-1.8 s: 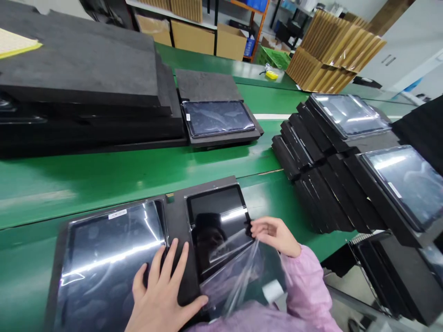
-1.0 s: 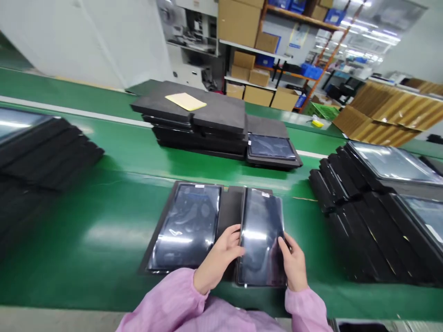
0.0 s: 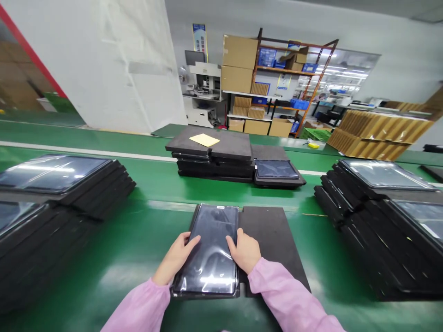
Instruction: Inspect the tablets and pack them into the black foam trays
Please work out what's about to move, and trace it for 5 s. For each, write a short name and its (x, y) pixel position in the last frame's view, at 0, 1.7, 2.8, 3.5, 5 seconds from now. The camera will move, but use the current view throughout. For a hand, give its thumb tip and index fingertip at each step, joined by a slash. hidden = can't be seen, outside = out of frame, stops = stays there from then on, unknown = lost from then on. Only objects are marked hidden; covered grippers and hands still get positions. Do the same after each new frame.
gray tablet with black screen: (211, 249) (263, 208) (269, 211) (271, 214) (272, 217)
gray tablet with black screen: hidden (275, 209) (276, 212) (278, 215) (279, 219)
left hand: (199, 235)/(194, 235) (267, 172)/(255, 185) (268, 171)/(267, 185) (269, 173)/(269, 187) (282, 226)/(277, 202)
right hand: (228, 238)/(233, 240) (260, 230)/(271, 185) (260, 240)/(275, 188) (263, 249)/(277, 191) (276, 230)/(279, 199)

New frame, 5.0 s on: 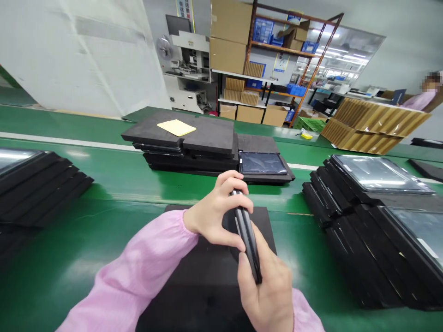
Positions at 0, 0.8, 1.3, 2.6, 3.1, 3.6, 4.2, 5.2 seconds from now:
gray tablet with black screen: (242, 238) (246, 234) (246, 239) (245, 259) (246, 262) (245, 262) (249, 236) (248, 244)
gray tablet with black screen: (252, 238) (257, 233) (257, 238) (257, 258) (258, 261) (257, 262) (261, 234) (258, 243)
left hand: (249, 260)/(251, 216) (252, 185)/(254, 176) (253, 190)/(256, 181) (247, 195)/(263, 194) (245, 205)/(264, 203) (245, 203)/(264, 201) (244, 186)/(256, 180) (246, 191)/(255, 190)
right hand: (245, 257)/(249, 219) (247, 259)/(259, 212) (246, 268)/(257, 222) unknown

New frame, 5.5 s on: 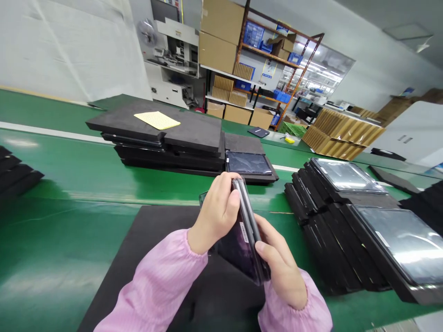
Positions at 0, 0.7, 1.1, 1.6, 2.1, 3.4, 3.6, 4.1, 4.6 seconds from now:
gray tablet with black screen: (240, 235) (245, 237) (242, 237) (239, 238) (237, 237) (239, 232) (239, 229) (236, 224) (236, 225)
gray tablet with black screen: (253, 231) (258, 231) (254, 234) (250, 236) (248, 235) (252, 229) (251, 226) (247, 221) (246, 222)
left hand: (233, 189)/(240, 186) (238, 194)/(246, 188) (235, 188)/(243, 186) (234, 188)/(241, 187) (234, 187)/(241, 186) (233, 185)/(239, 184) (231, 185)/(236, 183) (226, 178)/(232, 178) (227, 178)/(233, 178)
right hand: (250, 241)/(239, 215) (258, 238)/(238, 210) (246, 236)/(235, 205) (251, 247)/(239, 208) (250, 248)/(233, 208) (255, 238)/(236, 208) (258, 235)/(236, 206) (248, 225)/(230, 204) (248, 228)/(233, 205)

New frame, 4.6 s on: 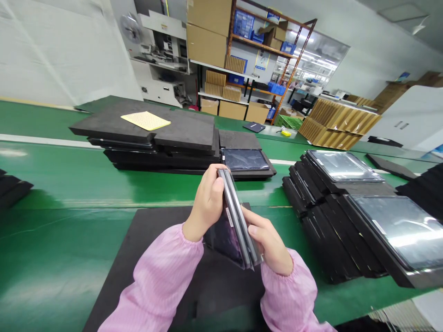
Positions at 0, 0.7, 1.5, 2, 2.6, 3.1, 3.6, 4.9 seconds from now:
gray tablet with black screen: (230, 224) (230, 227) (228, 233) (225, 244) (225, 257) (222, 257) (226, 263) (198, 224)
gray tablet with black screen: (241, 220) (240, 223) (238, 230) (236, 241) (237, 256) (232, 256) (237, 261) (207, 219)
left hand: (219, 177)/(226, 176) (220, 178)/(227, 177) (221, 182)/(230, 182) (221, 188)/(231, 189) (226, 198)/(235, 200) (225, 198)/(229, 199) (229, 201)/(236, 203) (168, 147)/(192, 168)
right hand: (242, 227)/(226, 204) (241, 241)/(223, 204) (239, 259)/(228, 206) (240, 272)/(230, 211) (240, 288)/(232, 221) (237, 235)/(223, 230) (232, 264)/(228, 229) (221, 287)/(205, 229)

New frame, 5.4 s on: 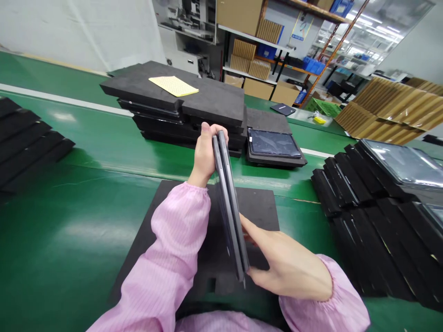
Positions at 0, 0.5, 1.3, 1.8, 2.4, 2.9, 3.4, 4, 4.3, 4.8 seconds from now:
gray tablet with black screen: (227, 208) (229, 208) (238, 211) (244, 217) (252, 230) (265, 247) (269, 254) (270, 257) (278, 265) (262, 209)
gray tablet with black screen: (235, 205) (237, 206) (249, 208) (257, 214) (266, 230) (279, 250) (283, 258) (287, 262) (297, 271) (283, 187)
left hand: (201, 112)/(226, 142) (209, 113)/(231, 142) (225, 118)/(232, 131) (234, 126)/(237, 130) (261, 145)/(275, 123) (283, 213)/(310, 156) (284, 220)/(301, 163) (285, 199)/(298, 158) (293, 214)/(309, 156) (246, 129)/(248, 156)
right hand: (255, 266)/(230, 211) (253, 244)/(237, 227) (261, 240)/(246, 227) (262, 241)/(254, 236) (253, 252)/(251, 241) (280, 203)/(262, 165) (283, 197)/(266, 178) (281, 204)/(268, 190) (270, 222)/(273, 210) (272, 215)/(268, 203)

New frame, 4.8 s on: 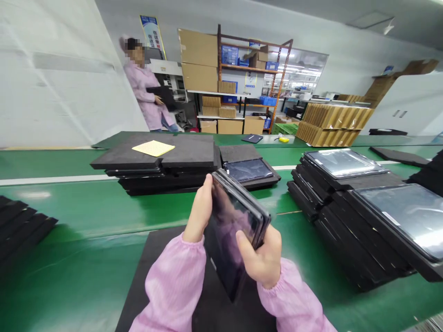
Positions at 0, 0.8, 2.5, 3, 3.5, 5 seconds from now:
gray tablet with black screen: (233, 231) (209, 229) (234, 241) (230, 255) (216, 305) hidden
gray tablet with black screen: (246, 207) (218, 227) (249, 237) (243, 253) (225, 290) (219, 260)
clear plastic film: hidden hidden hidden hidden (230, 295) outside
left hand: (209, 173)/(219, 190) (183, 176)/(207, 191) (225, 190)/(235, 200) (214, 190)/(228, 209) (180, 306)/(209, 287) (209, 318)/(214, 283)
right hand: (237, 233)/(233, 224) (205, 269)/(212, 208) (250, 248)/(238, 230) (242, 248)/(241, 253) (232, 278)/(213, 293) outside

